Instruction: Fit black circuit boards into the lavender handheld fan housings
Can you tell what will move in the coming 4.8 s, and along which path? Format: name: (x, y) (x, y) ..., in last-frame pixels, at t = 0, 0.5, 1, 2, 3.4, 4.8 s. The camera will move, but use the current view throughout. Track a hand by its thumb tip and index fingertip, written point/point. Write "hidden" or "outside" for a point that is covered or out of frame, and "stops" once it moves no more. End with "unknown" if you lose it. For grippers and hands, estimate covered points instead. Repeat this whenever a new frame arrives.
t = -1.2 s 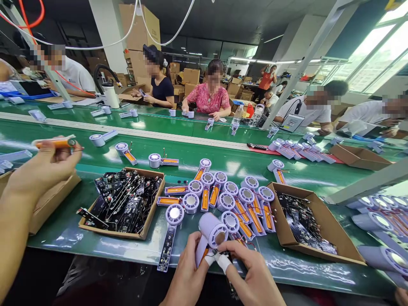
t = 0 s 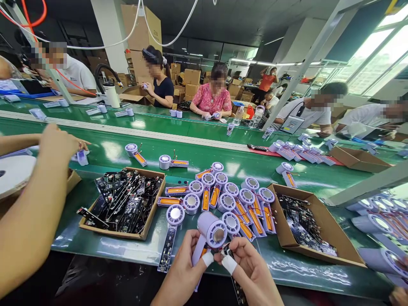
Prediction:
black circuit board: (235, 276) (235, 258) (219, 281) (214, 258) (206, 258) (204, 252)
left hand: (213, 253)/(209, 239) (203, 248)/(201, 233) (205, 245)/(208, 242) (202, 241)/(204, 233) (200, 245)/(200, 234) (169, 261)/(172, 246)
right hand: (227, 254)/(231, 251) (226, 253)/(225, 245) (210, 282)/(218, 302) (214, 271)/(214, 246) (211, 282)/(208, 243) (211, 272)/(204, 253)

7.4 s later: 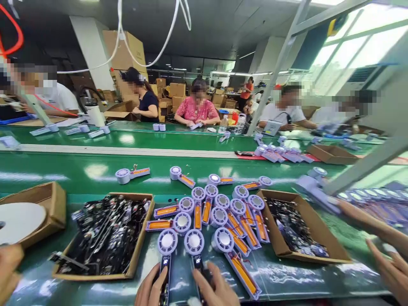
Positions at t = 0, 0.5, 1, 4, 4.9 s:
lavender handheld fan housing: (196, 255) (189, 237) (200, 159) hidden hidden
lavender fan housing with circuit board: hidden (177, 222) (194, 157) hidden hidden
right hand: (202, 286)/(197, 270) (317, 195)/(317, 185) (215, 174)/(217, 166) unknown

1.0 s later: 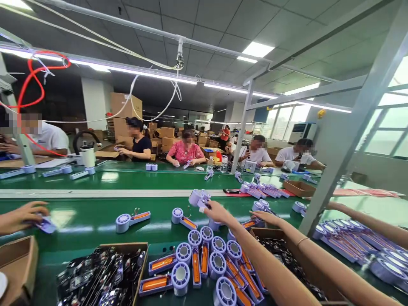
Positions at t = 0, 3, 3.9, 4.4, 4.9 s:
left hand: (139, 261)/(136, 248) (120, 285)/(118, 286) outside outside outside

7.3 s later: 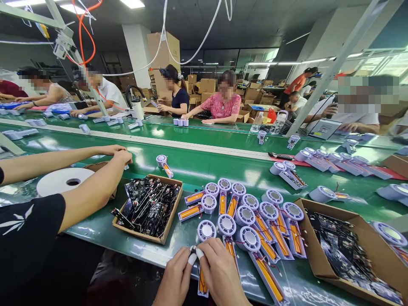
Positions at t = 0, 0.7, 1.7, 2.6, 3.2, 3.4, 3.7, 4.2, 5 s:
black circuit board: (191, 252) (194, 253) (191, 253) (186, 262) (182, 259) (183, 259) (190, 255) (188, 253) (190, 258)
left hand: (194, 257)/(199, 265) (193, 259)/(201, 264) (195, 258)/(201, 260) (191, 262)/(197, 249) (192, 256)/(199, 251) (186, 258)/(195, 243) (185, 263)/(199, 245) (185, 263)/(193, 239) (192, 263)/(197, 251)
right hand: (205, 252)/(197, 255) (209, 254)/(198, 248) (206, 259)/(199, 262) (207, 251)/(199, 255) (205, 250)/(197, 250) (221, 251)/(210, 240) (217, 254)/(206, 257) (200, 248)/(197, 248) (203, 253)/(197, 253)

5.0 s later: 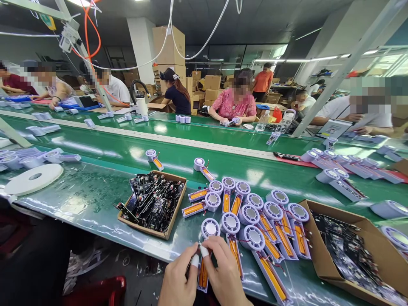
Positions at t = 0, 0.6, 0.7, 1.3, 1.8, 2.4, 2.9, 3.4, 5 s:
lavender handheld fan housing: (208, 247) (208, 247) (210, 247) (205, 248) (196, 241) (199, 244) (203, 242) (201, 239) hidden
black circuit board: (193, 254) (188, 257) (189, 257) (222, 275) (221, 247) (208, 267) (213, 263) (211, 255) hidden
left hand: (195, 259)/(201, 247) (194, 254)/(200, 246) (193, 254)/(200, 247) (211, 259)/(209, 250) (195, 244)/(192, 231) (195, 241)/(203, 238) (201, 249)/(199, 234) (196, 242)/(195, 231) (163, 209)/(168, 211)
right hand: (206, 249)/(200, 249) (204, 247)/(196, 249) (203, 246)/(196, 249) (213, 254)/(210, 254) (215, 246)/(213, 236) (202, 257)/(209, 280) (210, 251)/(212, 270) (213, 264)/(209, 241) unknown

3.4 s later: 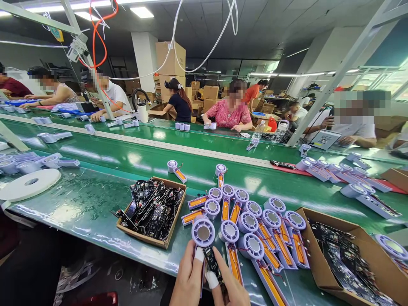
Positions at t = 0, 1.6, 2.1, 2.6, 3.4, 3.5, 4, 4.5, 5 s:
black circuit board: (212, 263) hidden hidden (188, 252) stops
black circuit board: hidden hidden hidden (172, 212) (213, 267) (221, 264) (218, 260) (209, 257) (206, 257)
left hand: (197, 250)/(196, 239) (165, 216)/(169, 218) (174, 194)/(173, 193) (183, 205)/(179, 199) (220, 262)/(224, 262) (229, 261)/(235, 263) (231, 257)/(232, 266) (229, 256)/(226, 266) (224, 256)/(222, 262)

